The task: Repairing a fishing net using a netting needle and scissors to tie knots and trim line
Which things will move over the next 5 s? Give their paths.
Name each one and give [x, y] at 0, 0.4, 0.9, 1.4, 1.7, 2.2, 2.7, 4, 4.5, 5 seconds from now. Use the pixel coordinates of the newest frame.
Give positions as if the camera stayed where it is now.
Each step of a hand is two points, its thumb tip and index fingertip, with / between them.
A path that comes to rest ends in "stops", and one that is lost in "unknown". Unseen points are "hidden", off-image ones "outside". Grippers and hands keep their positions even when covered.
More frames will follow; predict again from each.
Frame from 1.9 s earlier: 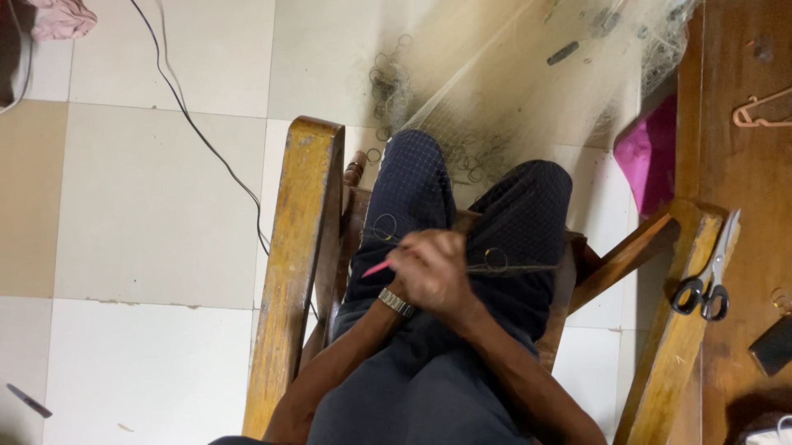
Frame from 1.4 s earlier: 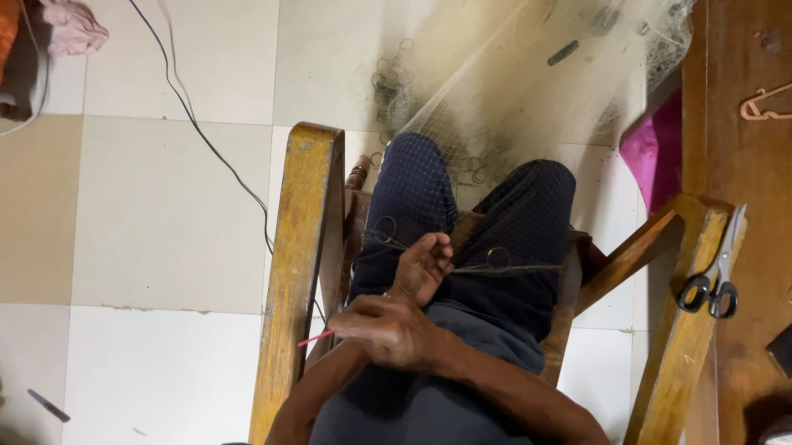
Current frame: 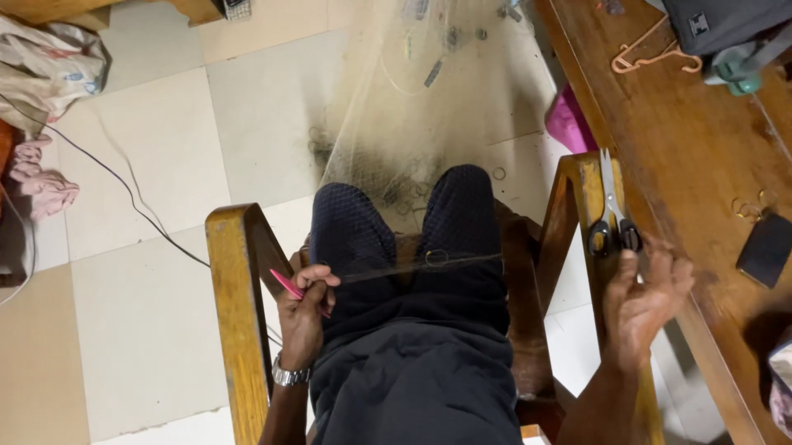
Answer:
pink netting needle: [291, 287] [297, 289] [281, 285] [286, 299] [285, 301] [285, 302] [278, 304] [275, 297] [269, 272] [346, 264]
black-handled scissors: [611, 213] [614, 213] [445, 281] [388, 271] [387, 270] [385, 268] [380, 256] [358, 229] [593, 168] [605, 182]
fishing net with metal rings: [415, 130] [397, 132] [394, 128] [393, 133] [397, 133] [393, 134] [381, 130] [366, 101] [381, 92] [396, 105]
left hand: [322, 281]/[326, 273] [324, 285]/[332, 275] [303, 272]/[318, 264] [307, 289]/[319, 280] [307, 291]/[318, 281] [308, 290]/[319, 281] [300, 285]/[313, 276] [291, 271]/[308, 268] [293, 251]/[301, 245] [354, 260]/[362, 257]
right hand: [629, 247]/[644, 235] [611, 246]/[635, 218] [454, 292]/[441, 308] [401, 284]/[383, 290] [397, 286]/[382, 288] [393, 289]/[380, 285] [388, 281]/[377, 279] [371, 258]/[369, 270] [579, 211]/[623, 188] [587, 233]/[630, 227]

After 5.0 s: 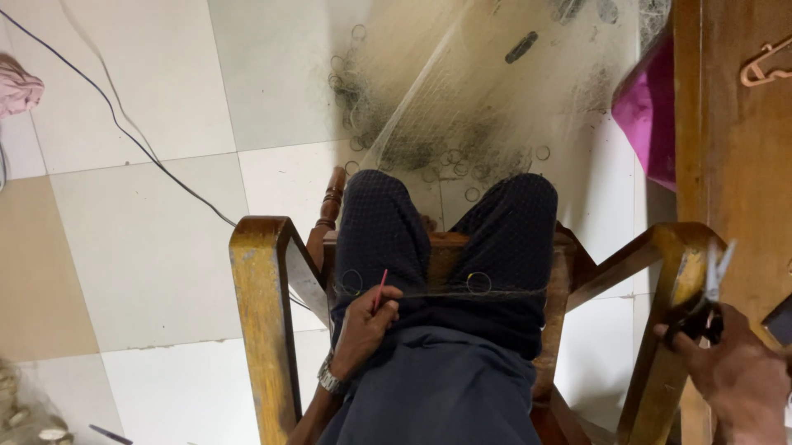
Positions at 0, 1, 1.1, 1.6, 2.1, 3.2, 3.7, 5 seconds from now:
pink netting needle: [380, 292] [255, 260] [260, 259] [242, 273] [249, 301] stops
fishing net with metal rings: [470, 111] [474, 110] [474, 109] [474, 107] [475, 104] [461, 107] [463, 111] [487, 95]
left hand: [394, 302]/[402, 297] [251, 283]/[233, 257] [254, 283]/[246, 257] [254, 291]/[235, 278] [257, 316]/[213, 302] [337, 284]/[338, 261] [328, 301]/[329, 290] [361, 290]/[362, 276]
right hand: [656, 322]/[702, 322] [526, 309]/[532, 284] [464, 298]/[464, 273] [483, 305]/[460, 294] [546, 331]/[539, 321] [643, 313]/[639, 273] [571, 298]/[554, 289] [529, 264]/[521, 254]

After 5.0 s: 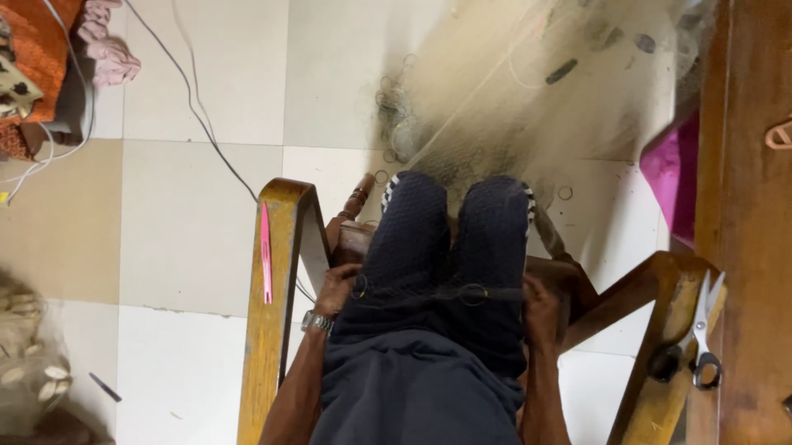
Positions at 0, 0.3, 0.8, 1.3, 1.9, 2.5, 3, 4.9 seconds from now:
fishing net with metal rings: [507, 117] [502, 124] [494, 122] [494, 126] [495, 131] [493, 131] [474, 131] [537, 130]
left hand: [364, 278]/[368, 267] [364, 270]/[366, 261] [376, 276]/[369, 266] [353, 264]/[356, 256] [388, 292]/[369, 253] [388, 291]/[391, 283] [233, 288]/[225, 284] [452, 278]/[450, 275]
right hand: [526, 281]/[520, 271] [560, 316]/[544, 304] [538, 310]/[528, 309] [546, 305]/[545, 294] [454, 294]/[448, 298] [500, 288]/[500, 283] [702, 351]/[700, 334] unknown

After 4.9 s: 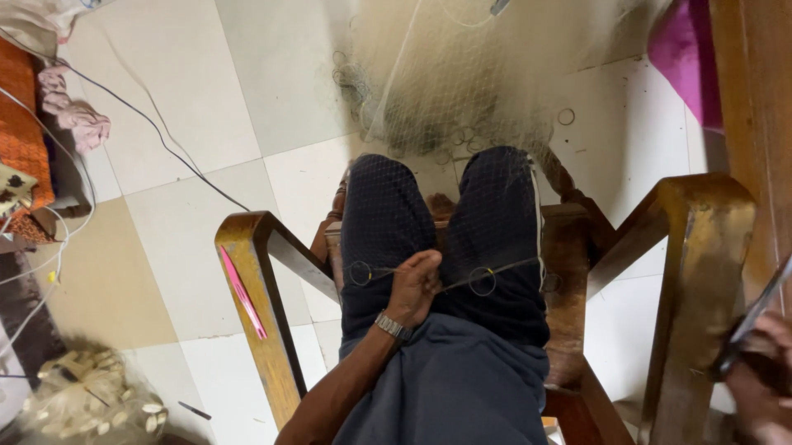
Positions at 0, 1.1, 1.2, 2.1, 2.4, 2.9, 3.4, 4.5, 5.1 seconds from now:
black-handled scissors: hidden [447, 308] [446, 305] [435, 289] [436, 289] [435, 289] [438, 290] [469, 310] [468, 300]
fishing net with metal rings: [452, 93] [386, 116] [387, 117] [382, 123] [384, 124] [380, 125] [380, 125] [380, 124] [357, 130]
left hand: [439, 258]/[438, 254] [425, 258]/[425, 258] [426, 259]/[425, 259] [426, 260]/[425, 264] [426, 260]/[425, 264] [425, 261]/[424, 265] [425, 261]/[423, 264] [429, 268]/[425, 255] [423, 270]/[425, 257]

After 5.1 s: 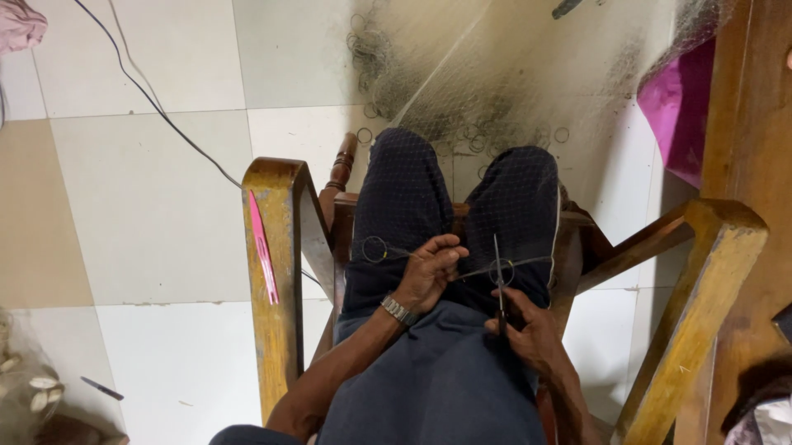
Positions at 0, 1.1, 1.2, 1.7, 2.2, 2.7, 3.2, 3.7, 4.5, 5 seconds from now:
black-handled scissors: [500, 289] [482, 275] [482, 274] [486, 276] [495, 310] [482, 290] [477, 280] [506, 296] [505, 284] [505, 285]
right hand: [497, 320]/[493, 294] [486, 312]/[498, 275] [487, 310]/[498, 274] [495, 307]/[497, 280] [483, 341]/[485, 338] [469, 315]/[472, 314] [461, 307]/[467, 305] [498, 331]/[502, 320] [505, 320]/[498, 294] [509, 322]/[498, 297]

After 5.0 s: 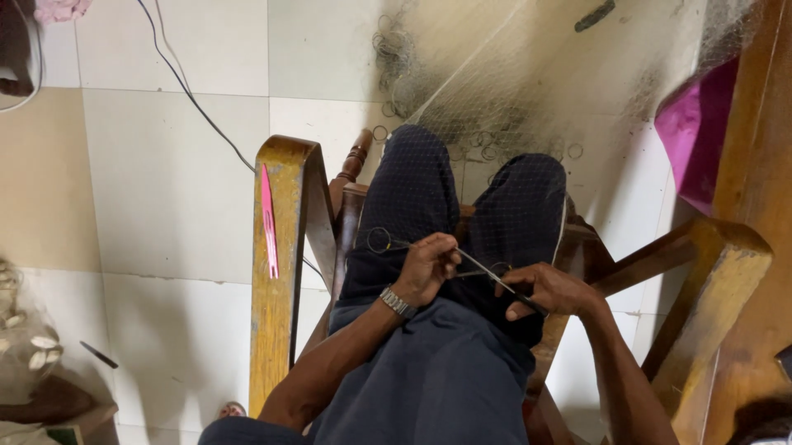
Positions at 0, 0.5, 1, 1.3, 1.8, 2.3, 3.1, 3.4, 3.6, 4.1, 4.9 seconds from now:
black-handled scissors: [501, 283] [499, 280] [496, 279] [498, 279] [497, 292] [480, 289] [466, 283] [478, 283] [497, 278] [500, 218] [517, 265]
left hand: [452, 240]/[454, 243] [454, 242]/[455, 244] [454, 243]/[456, 243] [453, 242]/[455, 243] [451, 241]/[450, 244] [455, 250]/[457, 247] [455, 251]/[456, 248] [453, 247]/[452, 242] [442, 241]/[445, 235] [439, 240]/[442, 239] [445, 231]/[447, 225]
right hand: [501, 320]/[493, 295] [500, 312]/[488, 291] [498, 312]/[489, 292] [494, 310]/[486, 289] [485, 331]/[489, 310] [470, 323]/[478, 310] [447, 313]/[471, 306] [456, 314]/[473, 301] [472, 311]/[486, 292] [468, 252]/[483, 218] [488, 300]/[497, 280]

